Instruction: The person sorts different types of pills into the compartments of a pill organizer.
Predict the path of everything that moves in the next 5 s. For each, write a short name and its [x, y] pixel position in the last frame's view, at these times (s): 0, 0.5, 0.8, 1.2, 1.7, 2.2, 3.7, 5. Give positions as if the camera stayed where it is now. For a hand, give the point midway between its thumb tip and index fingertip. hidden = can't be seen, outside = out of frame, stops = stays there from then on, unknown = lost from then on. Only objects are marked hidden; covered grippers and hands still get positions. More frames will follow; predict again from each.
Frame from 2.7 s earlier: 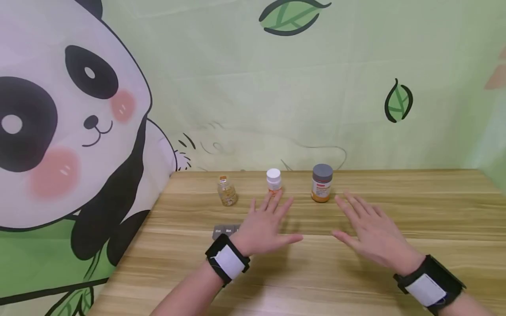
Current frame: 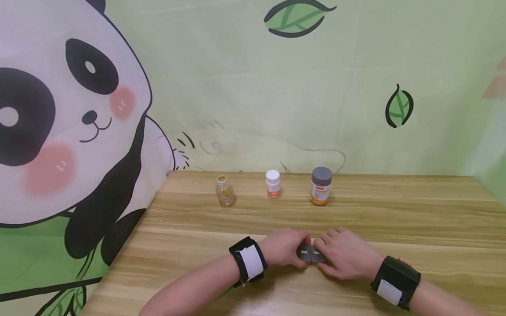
large gray pill bottle with orange and white label: [320, 190] [320, 190] [320, 190] [320, 190] [320, 190] [320, 190] [321, 190] [354, 271]
gray bottle cap with orange interior: [322, 175] [322, 175] [322, 175] [322, 175] [322, 175] [322, 175] [323, 175] [360, 258]
left hand: [300, 249] [301, 251] [301, 250] [301, 251] [300, 251] [300, 251] [285, 216] [291, 251]
right hand: [311, 249] [310, 251] [311, 245] [313, 236] [314, 229] [312, 230] [312, 177] [339, 254]

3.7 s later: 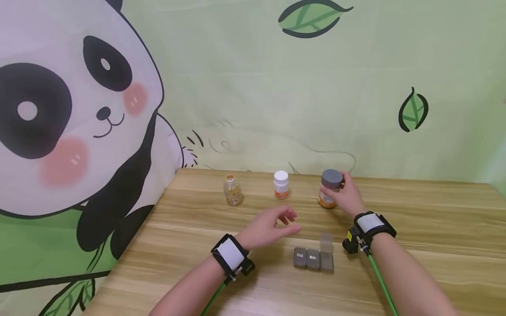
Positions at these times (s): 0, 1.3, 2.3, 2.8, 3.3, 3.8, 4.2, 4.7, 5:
large gray pill bottle with orange and white label: [330, 192] [364, 276] [324, 298] [321, 298] [322, 299] [324, 300] [324, 300] [323, 299] [320, 297]
gray bottle cap with orange interior: [332, 177] [370, 263] [327, 288] stops
left hand: [293, 218] [299, 253] [319, 294] [317, 291] [316, 291] [320, 290] [316, 292] [316, 292] [311, 290]
right hand: [321, 179] [348, 258] [311, 280] [304, 279] [305, 279] [315, 276] [325, 278] [313, 282] [301, 279]

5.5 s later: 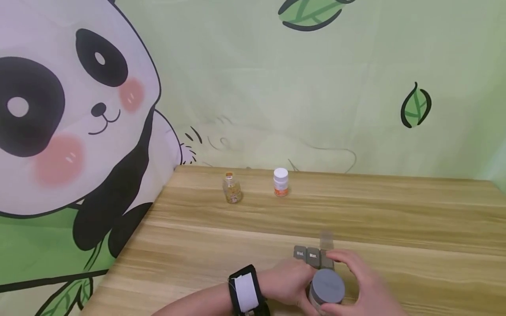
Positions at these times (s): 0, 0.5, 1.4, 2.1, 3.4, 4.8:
right hand: [313, 269] [322, 280] [301, 270] [322, 271] [305, 278] [316, 275]

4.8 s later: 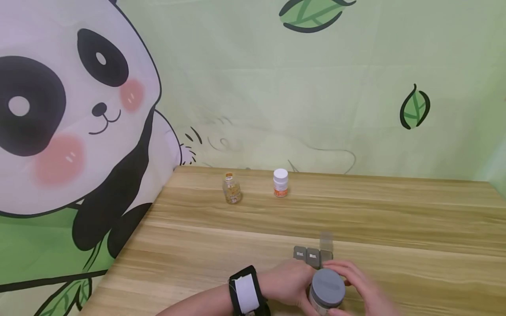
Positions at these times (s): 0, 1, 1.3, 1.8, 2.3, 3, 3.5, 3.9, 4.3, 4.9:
gray bottle cap with orange interior: [328, 287] [328, 286] [328, 286] [328, 286] [326, 286] [328, 287] [327, 287] [327, 287] [328, 282] [369, 261]
right hand: [316, 276] [306, 277] [307, 272] [323, 277] [306, 276] [311, 269] [320, 276] [310, 281] [311, 269] [353, 254]

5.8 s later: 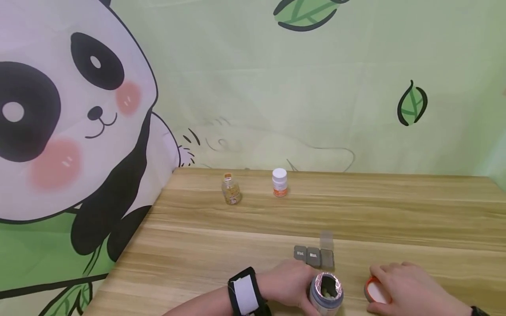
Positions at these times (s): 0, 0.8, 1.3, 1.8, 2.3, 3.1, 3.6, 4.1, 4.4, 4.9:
gray three-compartment pill organizer: [314, 256] [314, 256] [313, 256] [310, 247] stops
large gray pill bottle with orange and white label: [325, 298] [324, 297] [328, 290] [364, 241] [350, 238] [344, 242] [341, 240] [341, 240] [342, 240] [361, 234]
left hand: [316, 293] [304, 245] [304, 249] [302, 241] stops
right hand: [359, 284] [312, 280] [315, 273] [341, 230] [331, 232] [328, 234] [325, 233] [325, 232] [327, 232] [338, 226]

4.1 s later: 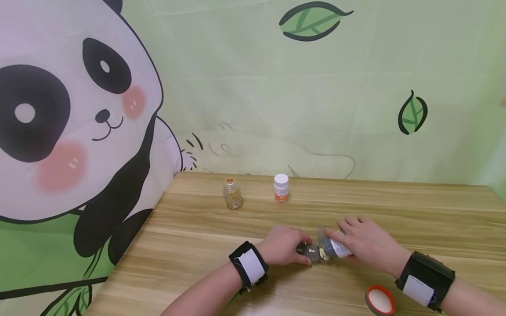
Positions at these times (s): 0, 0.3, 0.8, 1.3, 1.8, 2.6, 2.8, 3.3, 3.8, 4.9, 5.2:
large gray pill bottle with orange and white label: [342, 246] [343, 246] [362, 240] [338, 283] [321, 297] stops
gray bottle cap with orange interior: [381, 300] [381, 300] [381, 300] [381, 300] [381, 300] [381, 300] [381, 300] [379, 301] [366, 275] [326, 283] [327, 283]
left hand: [303, 246] [304, 246] [304, 246] [304, 246] [303, 246] [307, 245] [313, 270] [321, 285] stops
right hand: [327, 238] [329, 238] [340, 232] [320, 266] [306, 282] [334, 279] [345, 283] [351, 294] [339, 265] [321, 276] [320, 278]

